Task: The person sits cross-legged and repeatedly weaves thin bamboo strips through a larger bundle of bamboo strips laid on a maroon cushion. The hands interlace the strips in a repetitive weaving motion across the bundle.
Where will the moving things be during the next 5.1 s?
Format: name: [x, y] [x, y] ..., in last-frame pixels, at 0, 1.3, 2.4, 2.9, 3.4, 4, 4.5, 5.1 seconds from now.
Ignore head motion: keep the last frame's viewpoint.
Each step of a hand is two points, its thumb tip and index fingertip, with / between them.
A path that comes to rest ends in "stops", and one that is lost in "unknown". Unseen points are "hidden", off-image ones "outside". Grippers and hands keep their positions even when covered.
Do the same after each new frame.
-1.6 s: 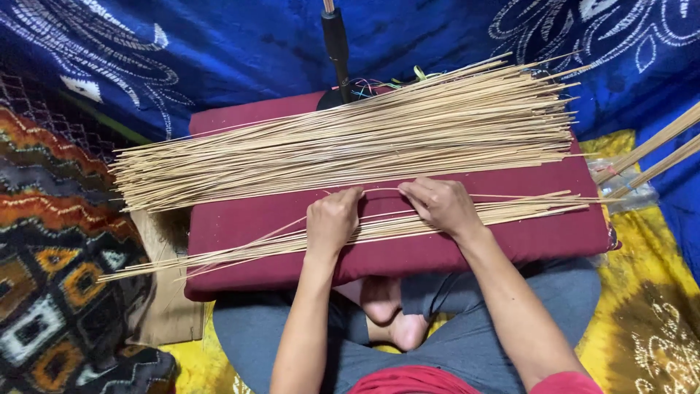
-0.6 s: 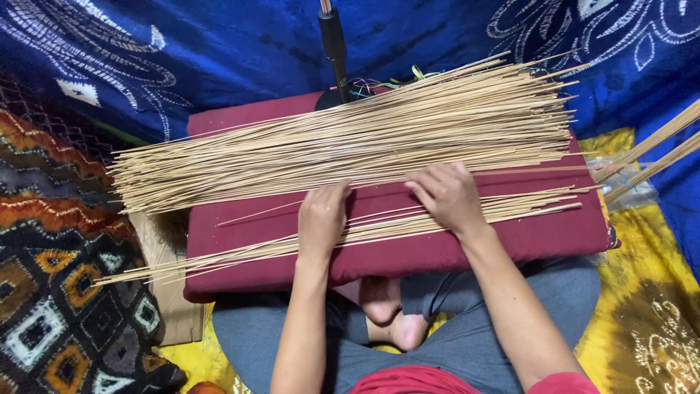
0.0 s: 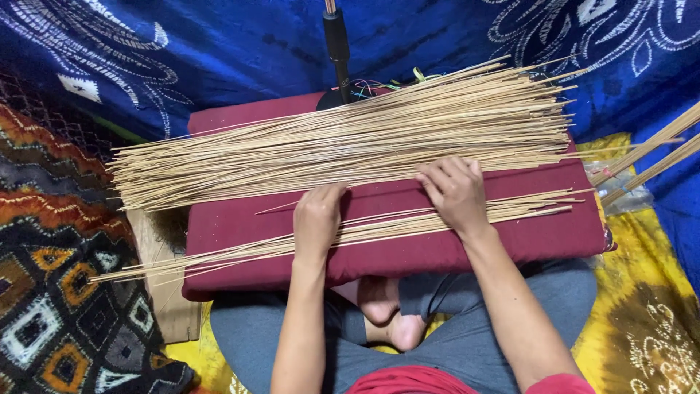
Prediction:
thin bamboo strip: [465, 170] [495, 183] [526, 194] [540, 197] [519, 197] [480, 199] [443, 186] [410, 182]
left hand: [335, 195]/[348, 188] [346, 199]/[366, 189] [339, 199]/[354, 191] [343, 198]/[357, 195] [332, 196]/[343, 187] stops
right hand: [419, 176]/[416, 173] [405, 188]/[404, 186] [405, 188]/[404, 187] [399, 199]/[396, 197] [413, 186]/[410, 186] [412, 185]/[412, 184] [416, 185]/[414, 183] [418, 184]/[420, 181]

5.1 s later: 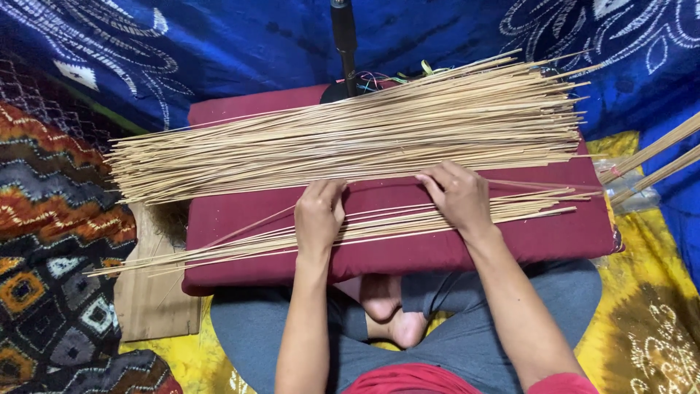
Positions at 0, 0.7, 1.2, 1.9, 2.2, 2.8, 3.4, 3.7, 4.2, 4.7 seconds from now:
thin bamboo strip: [413, 177] [396, 176] [372, 188] [329, 194] [305, 207] [275, 209] [245, 215] [237, 241] [218, 226] [248, 218]
left hand: [338, 190]/[346, 186] [343, 192]/[350, 184] [361, 193]/[367, 189] [358, 191]/[362, 189] [345, 188]/[348, 187] [347, 191]/[354, 188] [351, 190]/[359, 186] [344, 191]/[350, 188] [352, 189]/[356, 186] [343, 188]/[352, 180]
right hand: [421, 179]/[423, 177] [420, 179]/[422, 178] [403, 190]/[402, 180] [405, 187]/[405, 183] [418, 177]/[418, 177] [417, 181]/[416, 178] [412, 185]/[410, 182] [411, 187]/[407, 184] [418, 179]/[413, 177] [455, 161]/[450, 150]

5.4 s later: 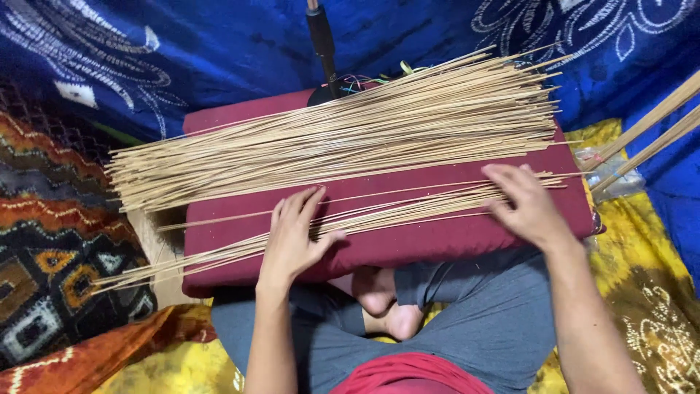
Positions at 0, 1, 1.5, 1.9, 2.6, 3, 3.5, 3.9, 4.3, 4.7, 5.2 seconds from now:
thin bamboo strip: hidden [328, 178] [262, 187] [233, 205] [246, 195] [286, 187] [305, 192] [335, 184] [356, 176] [372, 178] [409, 174]
left hand: [345, 233]/[325, 190] [352, 184]/[353, 176] [286, 183]/[290, 178] [354, 183]/[356, 181] [349, 184]/[351, 184] [340, 183]/[344, 176] [333, 185]/[339, 182] [343, 188]/[351, 185] [339, 183]/[343, 178] [326, 191]/[338, 184] [328, 193]/[345, 183]
right hand: [481, 202]/[481, 169] [418, 170]/[420, 166] [433, 160]/[431, 161] [395, 172]/[392, 172] [383, 181]/[383, 181] [407, 169]/[408, 172] [395, 177]/[397, 178] [384, 184]/[383, 182] [406, 169]/[406, 171] [393, 180]/[392, 180] [389, 180]/[386, 177]

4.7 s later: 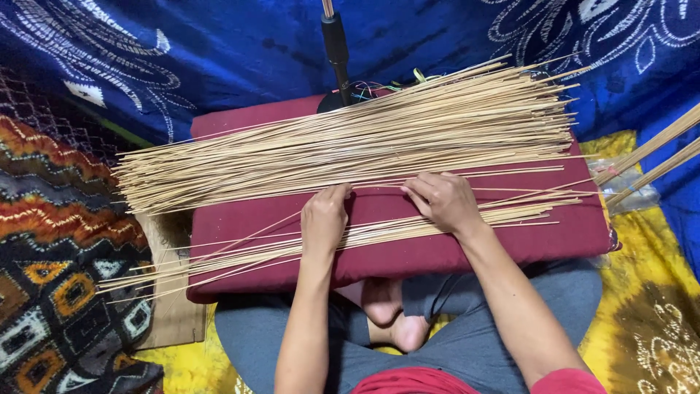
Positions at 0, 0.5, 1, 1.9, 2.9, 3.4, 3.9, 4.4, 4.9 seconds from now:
thin bamboo strip: [385, 187] [423, 184] [449, 174] [485, 197] [512, 188] [513, 205] [494, 190] [470, 183] [454, 189]
left hand: [338, 199]/[350, 192] [339, 201]/[357, 191] [330, 201]/[351, 186] [338, 204]/[361, 189] [345, 195]/[356, 186] [334, 201]/[348, 191] [339, 195]/[347, 191] [351, 199]/[358, 199] [369, 206]/[373, 204]
right hand: [406, 190]/[406, 190] [403, 190]/[400, 187] [421, 179]/[417, 176] [404, 197]/[401, 195] [413, 184]/[412, 187] [408, 189]/[407, 186] [408, 189]/[409, 187] [410, 188]/[410, 190] [397, 201]/[399, 203]

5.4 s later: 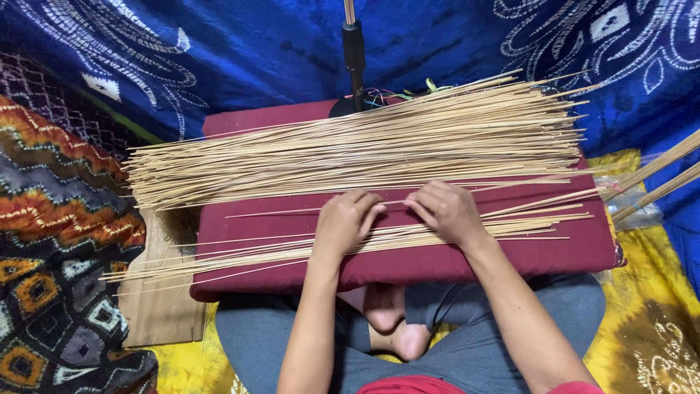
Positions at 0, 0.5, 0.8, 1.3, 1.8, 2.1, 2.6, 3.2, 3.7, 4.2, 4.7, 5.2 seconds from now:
thin bamboo strip: [440, 196] [406, 189] [394, 198] [388, 202] [364, 197] [355, 205] [337, 205] [316, 209] [294, 223] [281, 224] [266, 226] [282, 210]
left hand: [383, 207]/[383, 202] [361, 197]/[362, 200] [371, 206]/[373, 205] [384, 207]/[386, 200] [362, 202]/[369, 201] [370, 205]/[376, 204] [374, 208]/[378, 202] [367, 202]/[368, 203] [363, 201]/[364, 204] [367, 205]/[372, 205] [376, 208]/[377, 208] [382, 203]/[382, 201]
right hand: [406, 201]/[409, 202] [420, 190]/[421, 192] [415, 196]/[416, 195] [408, 200]/[412, 201] [415, 193]/[419, 195] [413, 197]/[413, 193] [413, 198]/[416, 202] [417, 194]/[419, 195] [418, 195]/[419, 195] [421, 193]/[422, 195] [413, 196]/[413, 198] [420, 199]/[413, 200]

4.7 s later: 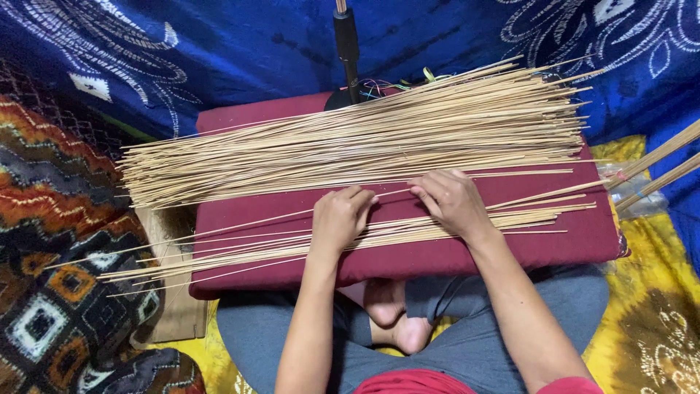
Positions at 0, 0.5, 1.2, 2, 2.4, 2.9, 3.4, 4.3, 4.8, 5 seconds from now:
thin bamboo strip: [262, 222] [278, 205] [386, 207] hidden hidden hidden hidden hidden hidden hidden
thin bamboo strip: hidden hidden [357, 184] [352, 189] [351, 192] [353, 200] [351, 199] [267, 206] [221, 252] [257, 207]
left hand: [374, 201]/[375, 201] [380, 196]/[380, 194] [327, 228]/[316, 213] [378, 259]/[365, 221] [375, 242]/[374, 230] [365, 234]/[364, 222] [373, 209]/[367, 204] [349, 199]/[349, 197] [370, 199]/[375, 200] [351, 196]/[357, 196]
right hand: [411, 188]/[411, 190] [419, 190]/[411, 192] [526, 206]/[520, 188] [465, 181]/[466, 175] [465, 182]/[464, 178] [466, 178]/[465, 174] [453, 187]/[452, 184] [426, 190]/[424, 189] [401, 199]/[398, 198] [419, 184]/[417, 184]

